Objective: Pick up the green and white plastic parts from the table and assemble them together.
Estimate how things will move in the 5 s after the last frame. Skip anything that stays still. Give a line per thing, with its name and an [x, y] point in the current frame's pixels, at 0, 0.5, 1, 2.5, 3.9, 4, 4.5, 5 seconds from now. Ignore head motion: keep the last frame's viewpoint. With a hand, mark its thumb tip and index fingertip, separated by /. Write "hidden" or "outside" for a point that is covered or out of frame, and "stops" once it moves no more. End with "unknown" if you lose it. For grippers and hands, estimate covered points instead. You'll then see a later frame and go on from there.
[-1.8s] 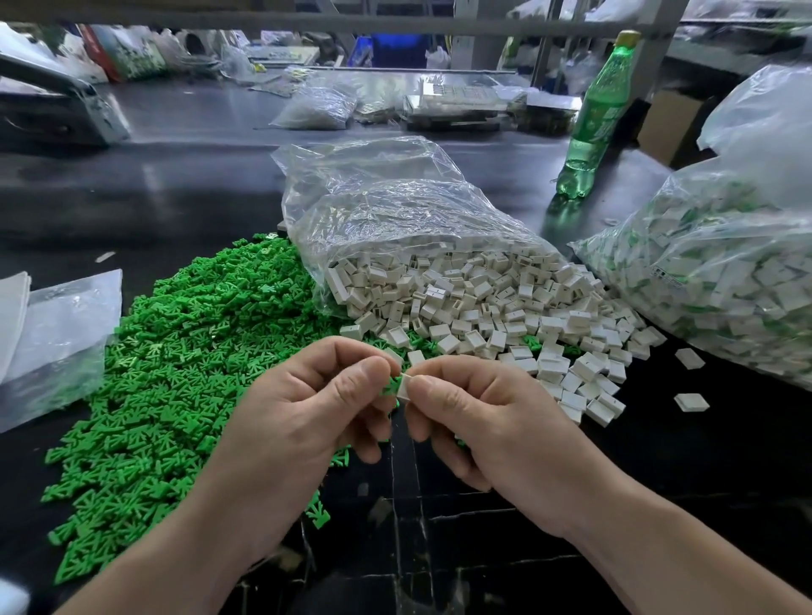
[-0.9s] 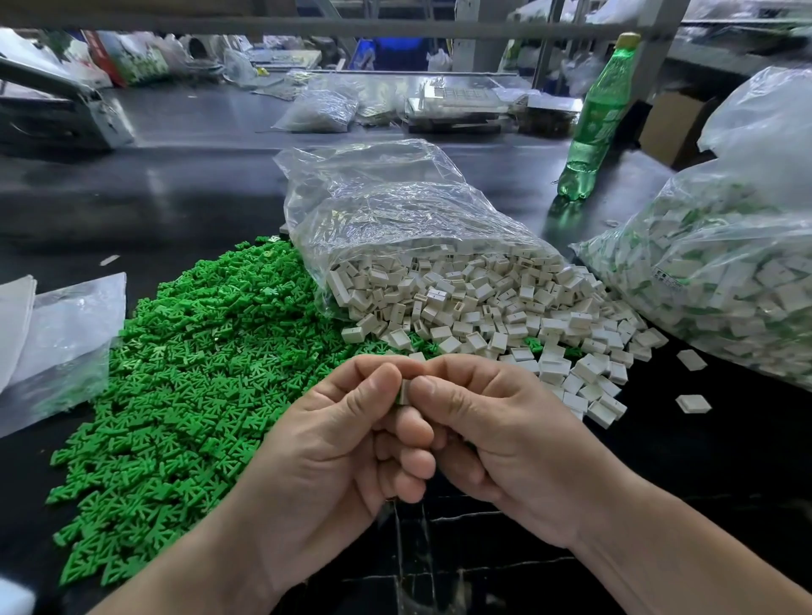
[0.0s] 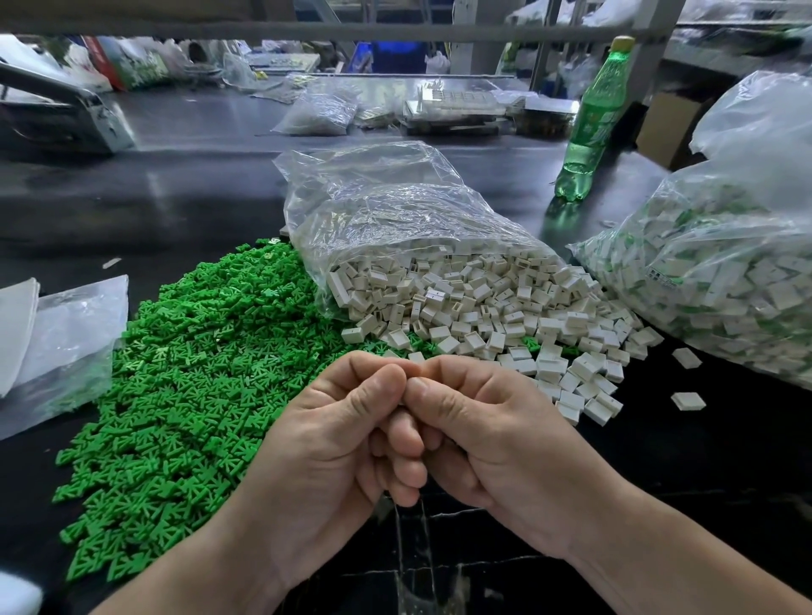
white plastic housing: [409, 381] [412, 376] [523, 350] hidden hidden hidden hidden hidden
green plastic clip: [401, 380] [404, 372] [511, 346] hidden hidden hidden hidden hidden
white plastic housing: hidden hidden [443, 400] [429, 383] [416, 382] [417, 385] [416, 390] hidden
green plastic clip: hidden hidden hidden [385, 401] [402, 376] [404, 384] [409, 389] hidden
left hand: [410, 388]/[418, 379] [404, 386]/[412, 367] [397, 386]/[390, 370] [381, 395]/[378, 389] [391, 387]/[402, 377] [397, 395]/[407, 384] [410, 379]/[417, 374] [417, 394]/[434, 385]
right hand: [405, 383]/[405, 417] [412, 371]/[416, 413] [519, 330]/[505, 326] [426, 399]/[408, 377] [423, 381]/[408, 383] [424, 382]/[409, 383] [415, 390]/[405, 413] [409, 398]/[428, 435]

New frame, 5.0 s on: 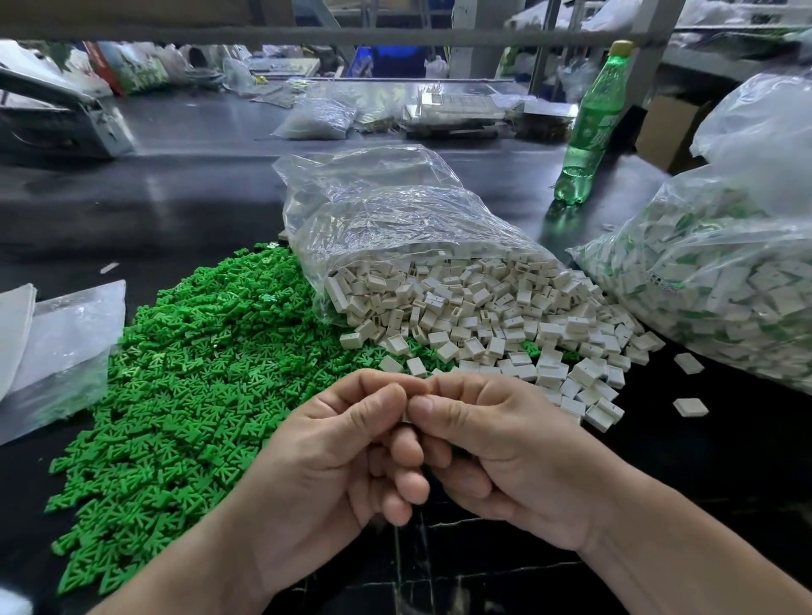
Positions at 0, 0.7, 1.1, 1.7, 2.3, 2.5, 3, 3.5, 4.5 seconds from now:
green plastic clip: hidden hidden hidden hidden hidden hidden hidden [387, 383] [412, 383]
left hand: [414, 403]/[432, 392] [421, 407]/[428, 394] [416, 400]/[422, 389] [411, 432]/[417, 402] [400, 431]/[366, 363] [405, 444]/[379, 368] [391, 444]/[385, 433] [375, 379]/[390, 383] [399, 396]/[407, 376]
right hand: [407, 406]/[426, 444] [404, 402]/[422, 442] [403, 400]/[424, 444] [415, 406]/[420, 432] [468, 344]/[468, 347] [435, 396]/[441, 336] [422, 396]/[423, 370] [440, 384]/[430, 381] [432, 388]/[430, 395]

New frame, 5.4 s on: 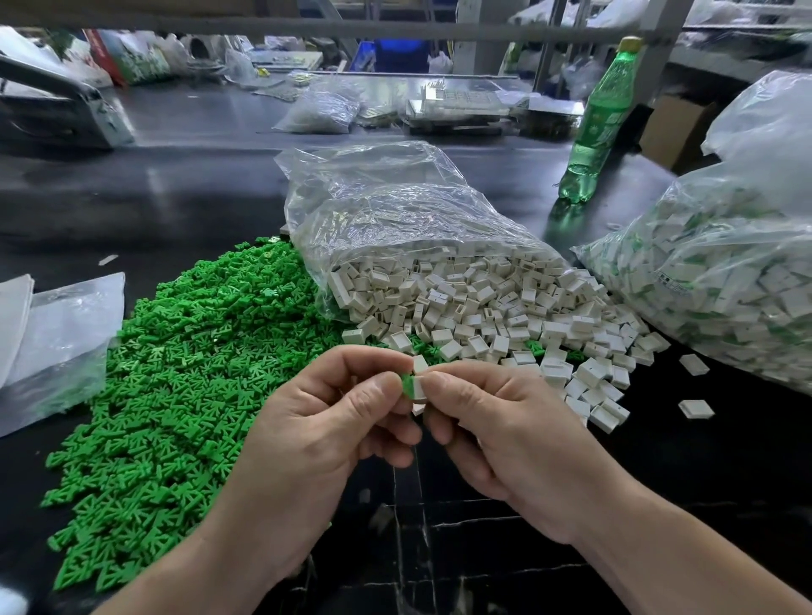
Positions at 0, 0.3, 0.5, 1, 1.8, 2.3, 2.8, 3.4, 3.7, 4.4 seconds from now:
white plastic housing: [419, 387] [424, 382] [427, 379] [428, 391] [475, 385] [508, 381] hidden hidden hidden hidden
green plastic clip: [407, 385] [414, 384] [417, 383] [415, 393] [464, 383] [495, 377] hidden hidden hidden hidden
left hand: [395, 387]/[411, 371] [406, 396]/[412, 376] [411, 399]/[414, 375] [423, 404]/[440, 365] [429, 393]/[431, 377] [363, 364]/[371, 357] [402, 444]/[396, 414] [377, 383]/[388, 376] [396, 383]/[398, 375] [402, 380]/[403, 383]
right hand: [425, 378]/[413, 414] [429, 379]/[410, 385] [432, 375]/[418, 389] [433, 386]/[432, 422] [412, 385]/[396, 411] [493, 349]/[490, 370] [409, 417]/[415, 393] [432, 408]/[417, 396] [421, 403]/[411, 405] [429, 386]/[427, 379]

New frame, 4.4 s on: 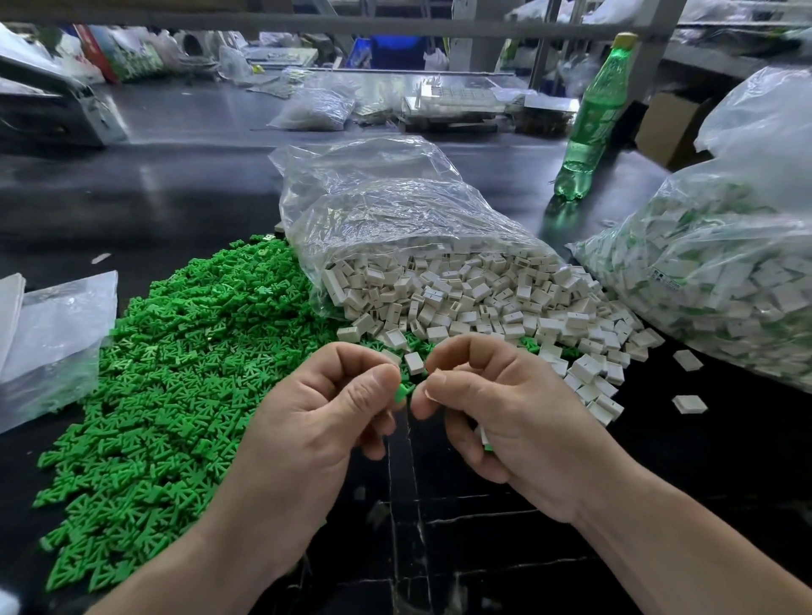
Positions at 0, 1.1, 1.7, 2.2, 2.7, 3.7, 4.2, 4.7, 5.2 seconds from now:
white plastic housing: [429, 387] [409, 406] hidden hidden hidden hidden [422, 404] [438, 429] hidden
green plastic clip: [401, 393] hidden hidden hidden hidden hidden [411, 400] [418, 420] hidden
left hand: [396, 377]/[398, 380] [402, 400]/[401, 415] [399, 378]/[401, 402] [361, 357]/[446, 416] [372, 363]/[447, 424] [341, 321]/[431, 386] [416, 423]/[414, 390] [413, 431]/[415, 414] [384, 404]/[391, 380]
right hand: [423, 383]/[422, 376] [405, 407]/[412, 430] [401, 379]/[406, 414] [344, 451]/[330, 494] [346, 453]/[324, 489] [341, 444]/[349, 476] [419, 399]/[416, 415] [428, 417]/[433, 434] [441, 369]/[436, 372]

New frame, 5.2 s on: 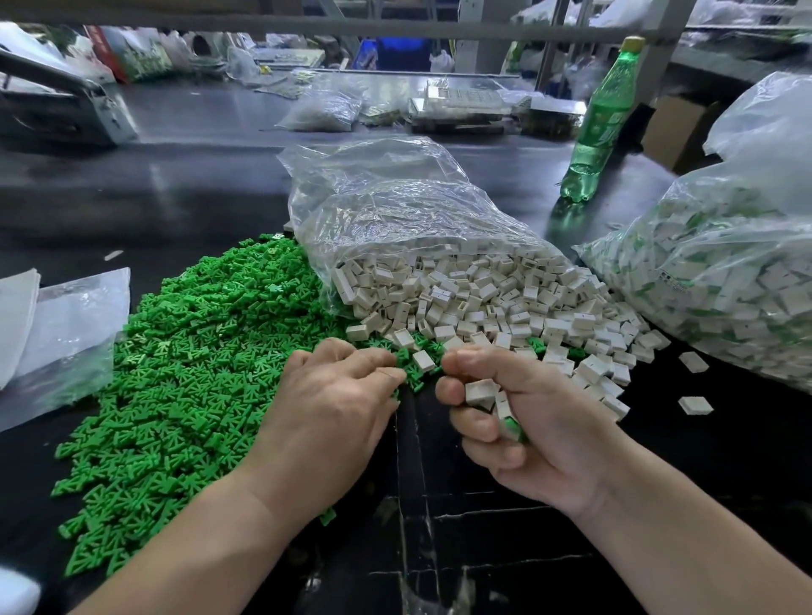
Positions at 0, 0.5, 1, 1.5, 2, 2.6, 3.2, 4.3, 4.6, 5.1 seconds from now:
white plastic housing: [394, 369] [388, 378] [384, 386] [429, 360] [467, 357] [451, 385] [425, 380] [419, 382] [421, 383] [425, 384]
left hand: [393, 401]/[399, 377] [382, 402]/[386, 369] [390, 398]/[389, 384] [424, 395]/[427, 364] [403, 449]/[404, 413] [385, 410]/[380, 417] [389, 374]/[409, 380] [399, 373]/[416, 396] [416, 370]/[429, 391] [368, 340]/[443, 421]
right hand: [451, 366]/[446, 369] [430, 387]/[429, 383] [425, 392]/[426, 392] [419, 368]/[415, 400] [467, 363]/[451, 359] [435, 382]/[427, 380] [424, 382]/[411, 385] [418, 380]/[415, 409] [423, 370]/[423, 409] unknown

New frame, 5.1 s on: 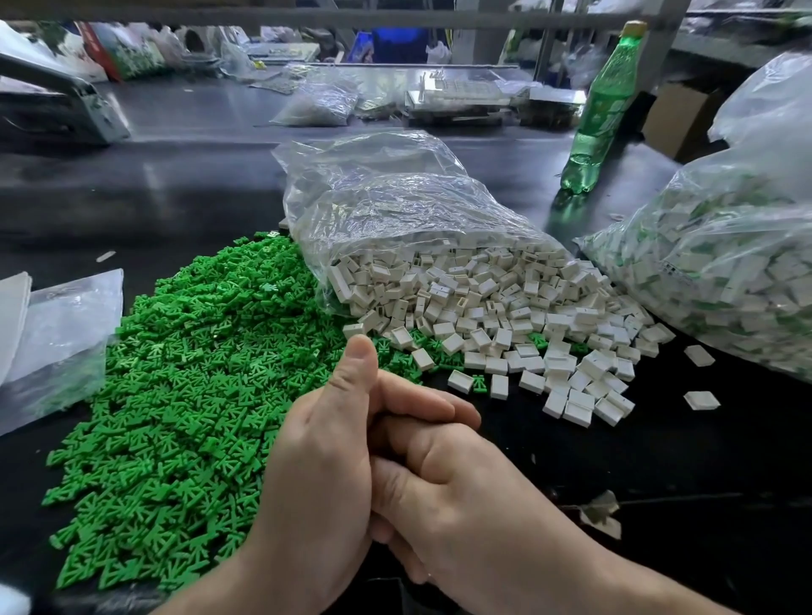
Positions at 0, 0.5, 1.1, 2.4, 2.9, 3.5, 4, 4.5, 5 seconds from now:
white plastic housing: [423, 386] [427, 387] [421, 424] [523, 333] hidden hidden hidden hidden hidden
green plastic clip: [415, 384] [420, 386] [411, 419] [520, 321] hidden hidden hidden hidden hidden
white plastic housing: [461, 380] [461, 380] [461, 380] [461, 380] [457, 378] [431, 373] [427, 385] [429, 377] [422, 385]
left hand: [362, 341]/[442, 423] [408, 388]/[421, 364] [406, 421]/[410, 406] [393, 380]/[390, 379] [393, 422]/[383, 407] [396, 380]/[399, 361] [415, 378]/[418, 363] [390, 382]/[391, 370] [411, 374]/[405, 384]

